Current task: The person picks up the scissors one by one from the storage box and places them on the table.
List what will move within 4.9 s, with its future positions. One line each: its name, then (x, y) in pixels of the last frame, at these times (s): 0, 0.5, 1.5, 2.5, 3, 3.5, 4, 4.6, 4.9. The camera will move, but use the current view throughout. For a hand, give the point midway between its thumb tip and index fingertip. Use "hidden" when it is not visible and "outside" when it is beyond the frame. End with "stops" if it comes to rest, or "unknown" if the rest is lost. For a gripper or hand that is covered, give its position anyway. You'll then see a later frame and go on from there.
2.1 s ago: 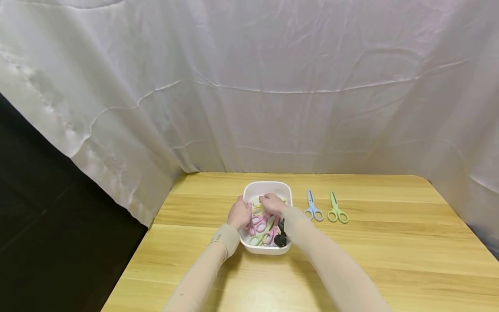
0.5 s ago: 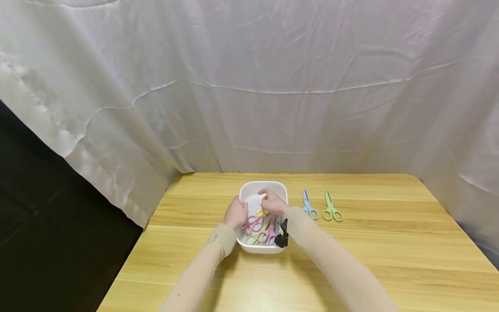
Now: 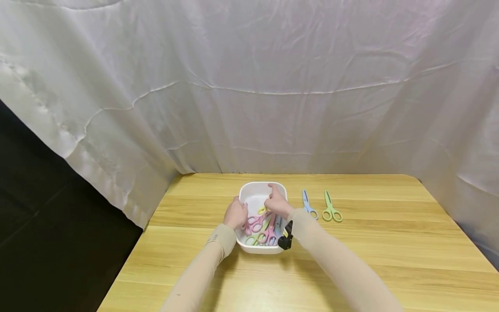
yellow scissors: (264, 210) (267, 206) (269, 202) (284, 202) (297, 207) (306, 207) (316, 209) (327, 210) (336, 209)
right hand: (270, 194) (271, 194) (271, 194) (283, 195) (295, 199) (308, 203) (317, 206) (330, 207) (338, 206)

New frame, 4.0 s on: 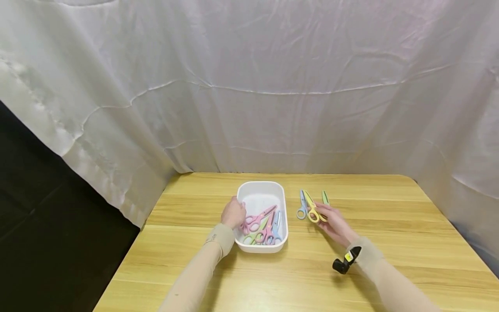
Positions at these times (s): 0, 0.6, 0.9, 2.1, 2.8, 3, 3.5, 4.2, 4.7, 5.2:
yellow scissors: (313, 209) (325, 209) (333, 208) (355, 210) (350, 209) stops
right hand: (315, 206) (327, 207) (335, 206) (355, 207) (353, 207) (352, 209) stops

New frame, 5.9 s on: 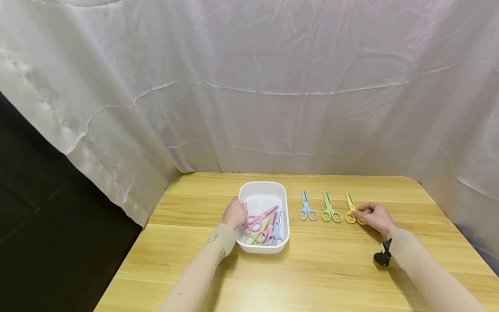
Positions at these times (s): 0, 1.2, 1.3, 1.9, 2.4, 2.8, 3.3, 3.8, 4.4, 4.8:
right hand: (355, 212) (357, 194) (355, 192) (324, 185) (295, 192) (277, 201) (264, 212) (267, 217) (267, 221) (265, 224)

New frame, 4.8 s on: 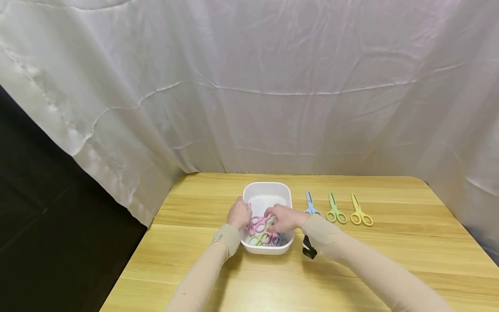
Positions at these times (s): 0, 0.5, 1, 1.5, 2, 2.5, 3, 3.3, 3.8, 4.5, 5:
right hand: (269, 225) (266, 227) (265, 237) (267, 239) (269, 238) (267, 229) (271, 220) (273, 223) (275, 232) (277, 229) (272, 230)

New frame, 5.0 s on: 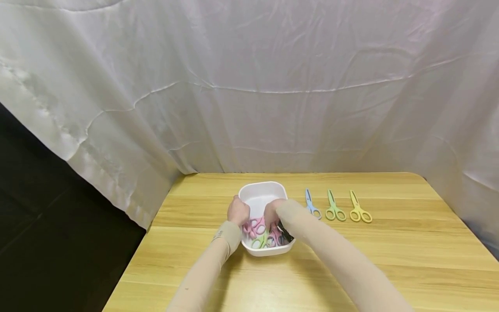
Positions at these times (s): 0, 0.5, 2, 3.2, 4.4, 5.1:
pink scissors: (274, 234) (275, 234) (277, 222) (274, 211) (277, 201) (280, 200)
right hand: (271, 229) (269, 230) (269, 205) (268, 206) (271, 193) (276, 191)

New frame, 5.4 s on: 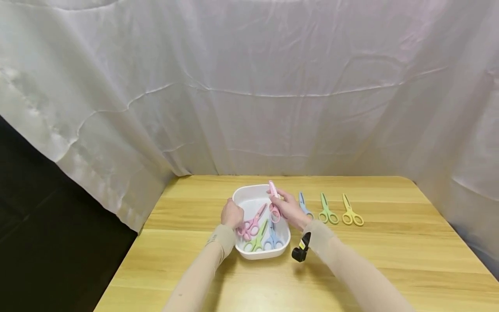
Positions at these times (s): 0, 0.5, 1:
pink scissors: (274, 202) (274, 200) (286, 200)
right hand: (271, 194) (271, 197) (285, 197)

